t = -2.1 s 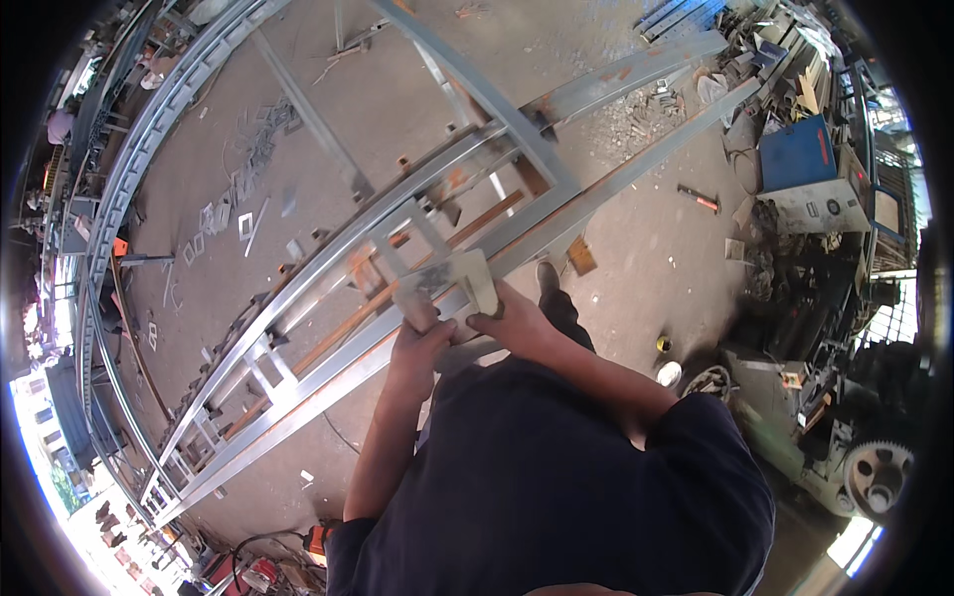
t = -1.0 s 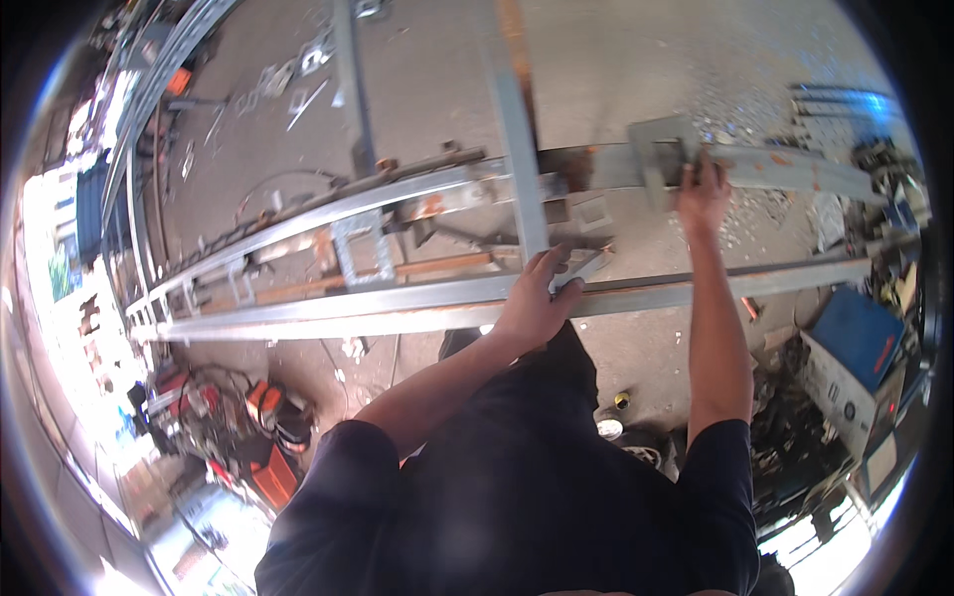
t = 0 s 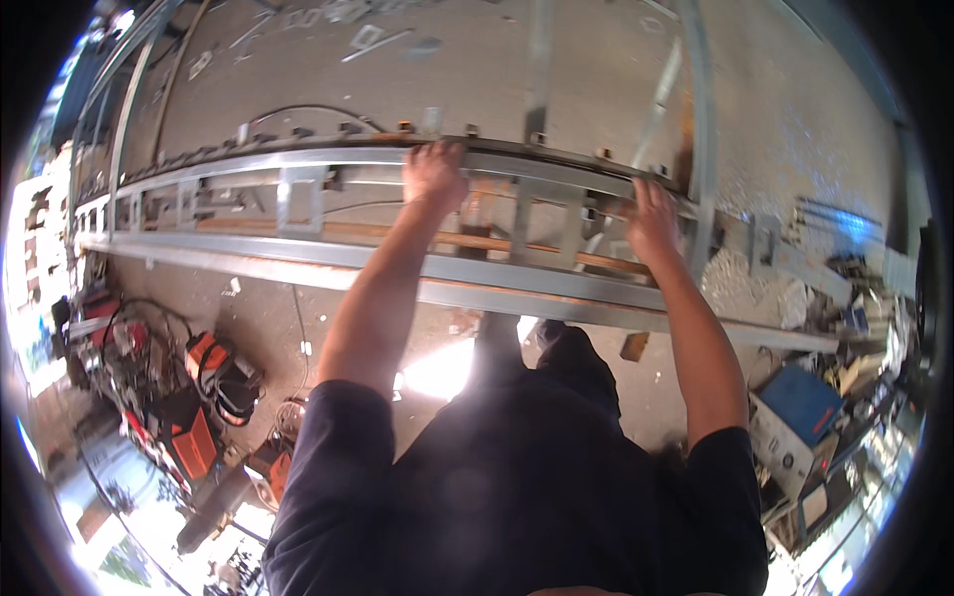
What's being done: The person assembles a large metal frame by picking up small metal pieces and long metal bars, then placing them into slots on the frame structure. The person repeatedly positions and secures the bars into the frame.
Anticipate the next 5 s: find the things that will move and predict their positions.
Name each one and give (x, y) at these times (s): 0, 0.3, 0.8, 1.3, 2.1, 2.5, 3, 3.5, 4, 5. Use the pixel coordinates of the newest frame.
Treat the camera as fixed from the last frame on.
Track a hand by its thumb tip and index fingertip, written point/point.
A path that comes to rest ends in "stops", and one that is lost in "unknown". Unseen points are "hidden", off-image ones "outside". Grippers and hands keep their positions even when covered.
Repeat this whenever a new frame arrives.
left hand: (455, 175)/(454, 143) (443, 275)/(424, 239) (459, 443)/(458, 442) (347, 424)/(350, 418) (255, 369)/(266, 373) (183, 349)/(192, 349) (170, 346)/(177, 346) (147, 325)/(153, 326) (124, 336)/(130, 336) (131, 320)/(136, 327)
right hand: (637, 214)/(638, 179) (597, 248)/(606, 224) (428, 381)/(411, 372) (277, 378)/(276, 365) (119, 292)/(137, 283) (92, 305)/(103, 295) (81, 301)/(91, 295) (72, 305)/(80, 297) (81, 317)/(85, 314) (156, 320)/(158, 320)

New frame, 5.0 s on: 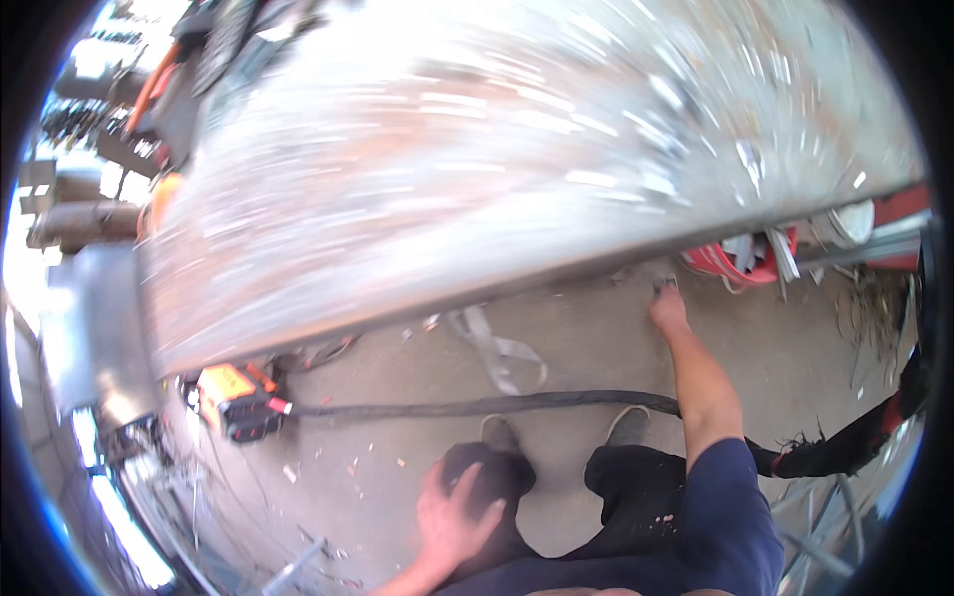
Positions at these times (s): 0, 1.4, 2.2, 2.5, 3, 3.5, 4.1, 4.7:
longer square metal tube piece: hidden outside hidden hidden hidden hidden outside (179, 593)
right hand: (655, 297)/(656, 290) outside/(269, 568) unknown

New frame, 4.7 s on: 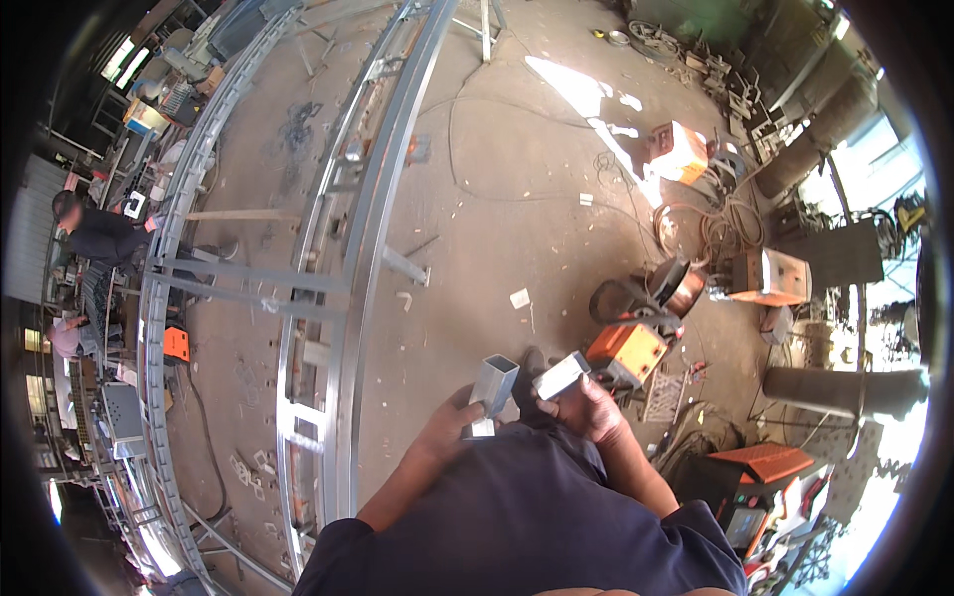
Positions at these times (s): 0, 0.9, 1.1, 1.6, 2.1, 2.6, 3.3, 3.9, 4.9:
short square metal tube offcut: (481, 428) (498, 58) (500, 31) outside outside outside hidden hidden (471, 9)
longer square metal tube piece: (493, 387) (505, 48) (501, 25) outside outside outside outside outside (520, 16)
square metal tube piece: (562, 375) outside outside outside outside outside outside hidden hidden
left hand: (479, 408)/(489, 386) (494, 45)/(501, 54) (497, 22)/(501, 33) outside outside outside outside outside (527, 13)/(521, 28)
right hand: (582, 378)/(550, 364) (562, 7)/(556, 25) outside/(543, 10) outside outside outside outside outside (468, 4)/(463, 18)

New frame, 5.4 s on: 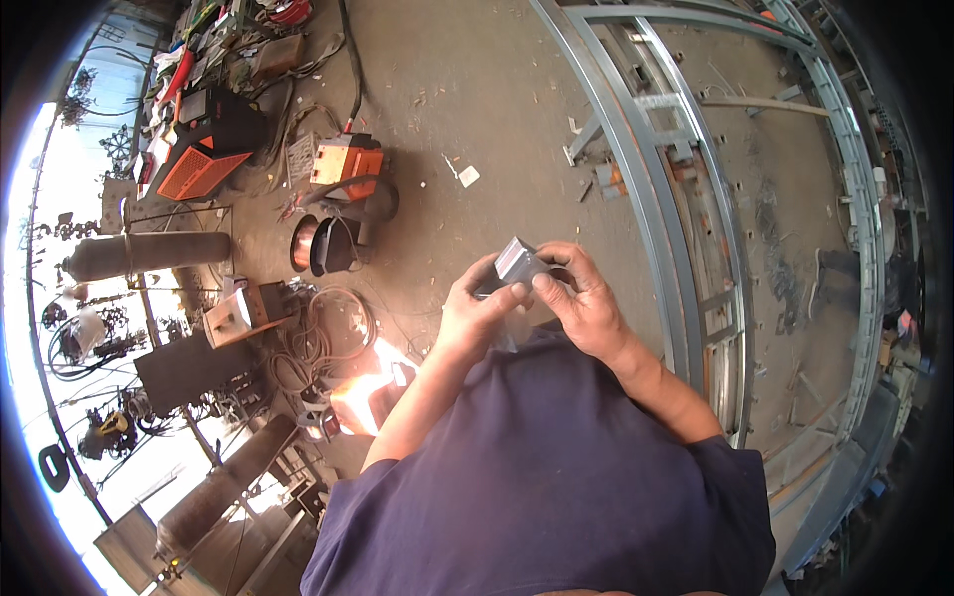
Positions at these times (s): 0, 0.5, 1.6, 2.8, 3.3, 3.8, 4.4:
short square metal tube offcut: (517, 264) (442, 142) outside outside outside outside outside
longer square metal tube piece: (508, 325) (439, 203) (384, 9) outside outside outside outside
left hand: (523, 288)/(516, 256) (441, 162)/(441, 153) outside outside outside outside outside
right hand: (537, 280)/(540, 256) (468, 131)/(463, 132) outside outside outside outside outside

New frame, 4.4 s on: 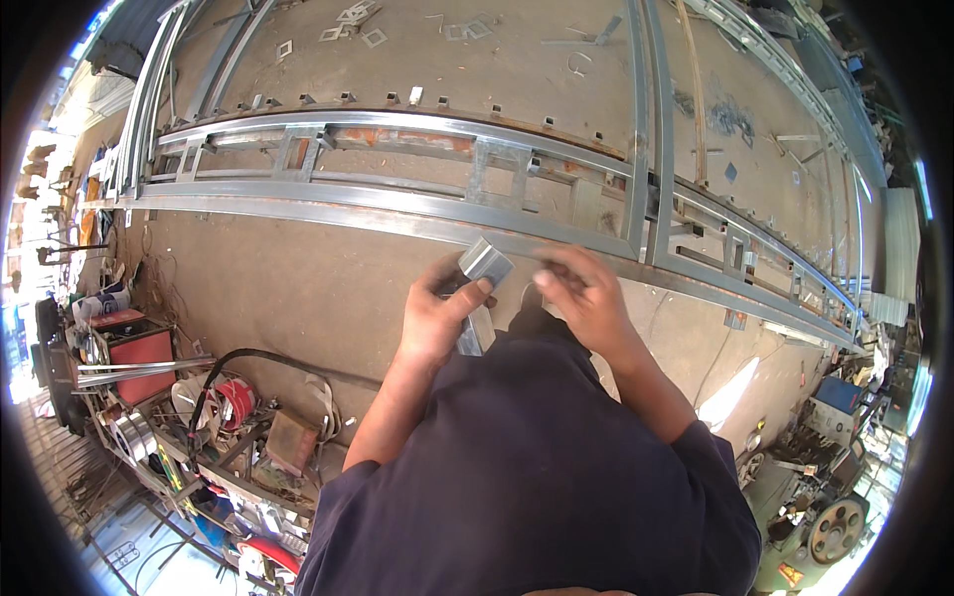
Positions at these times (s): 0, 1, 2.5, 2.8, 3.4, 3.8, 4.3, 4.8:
short square metal tube offcut: (484, 264) (558, 238) (516, 246) (531, 257) (649, 197) (664, 183) (656, 177) (656, 178)
longer square metal tube piece: (475, 331) (523, 315) (499, 315) (503, 319) (555, 274) (585, 247) (594, 242) (602, 238)
left hand: (485, 284)/(477, 259) (550, 266)/(526, 240) (508, 262)/(502, 243) (519, 280)/(506, 249) (590, 239)/(572, 210) (603, 212)/(580, 201) (606, 204)/(586, 193) (615, 198)/(593, 195)
right hand: (543, 272)/(539, 263) (566, 237)/(564, 231) (603, 295)/(601, 285) (600, 297)/(603, 279) (643, 208)/(643, 189) (655, 200)/(663, 177) (650, 196)/(653, 174) (651, 198)/(651, 175)

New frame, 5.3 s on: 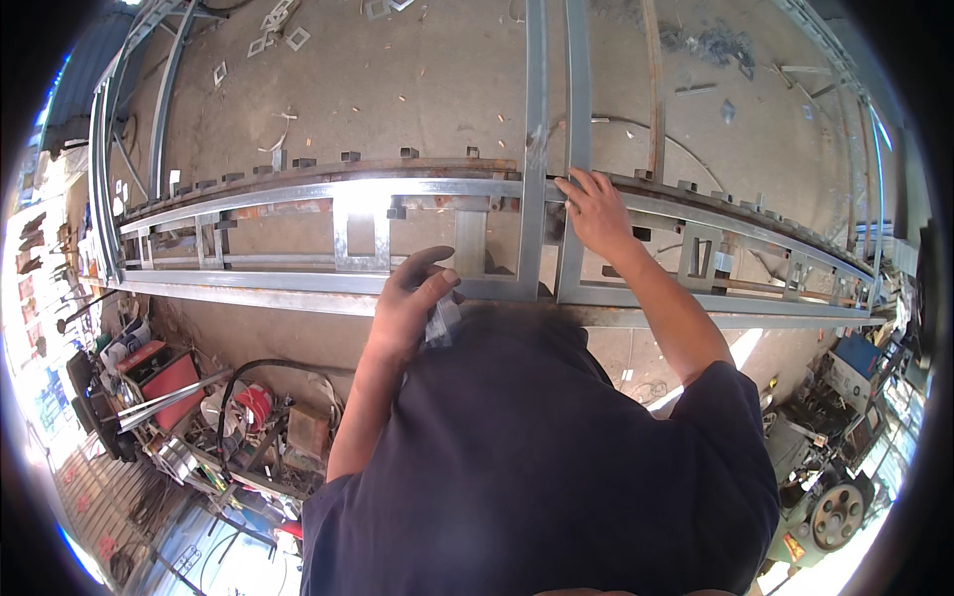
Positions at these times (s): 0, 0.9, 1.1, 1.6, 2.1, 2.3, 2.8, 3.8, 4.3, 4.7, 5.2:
longer square metal tube piece: (441, 323) (421, 350) (423, 350) (427, 345) (371, 317) (315, 351) (231, 411) (134, 363) (100, 327) (85, 271) (104, 235)
left hand: (452, 272)/(449, 253) (422, 306)/(425, 283) (424, 306)/(426, 283) (426, 301)/(428, 279) (294, 318)/(341, 275) (267, 366)/(283, 325) (228, 426)/(219, 403) (140, 371)/(133, 365) (103, 332)/(98, 326) (87, 278)/(83, 270) (102, 240)/(103, 229)
right hand: (569, 206)/(561, 181) (567, 179)/(567, 169) (564, 179)/(562, 172) (602, 175)/(602, 162) (388, 344)/(391, 301) (332, 365)/(334, 336) (230, 413)/(236, 395) (134, 368)/(132, 358) (112, 312)/(111, 299) (113, 295)/(116, 285) (113, 290)/(119, 285)

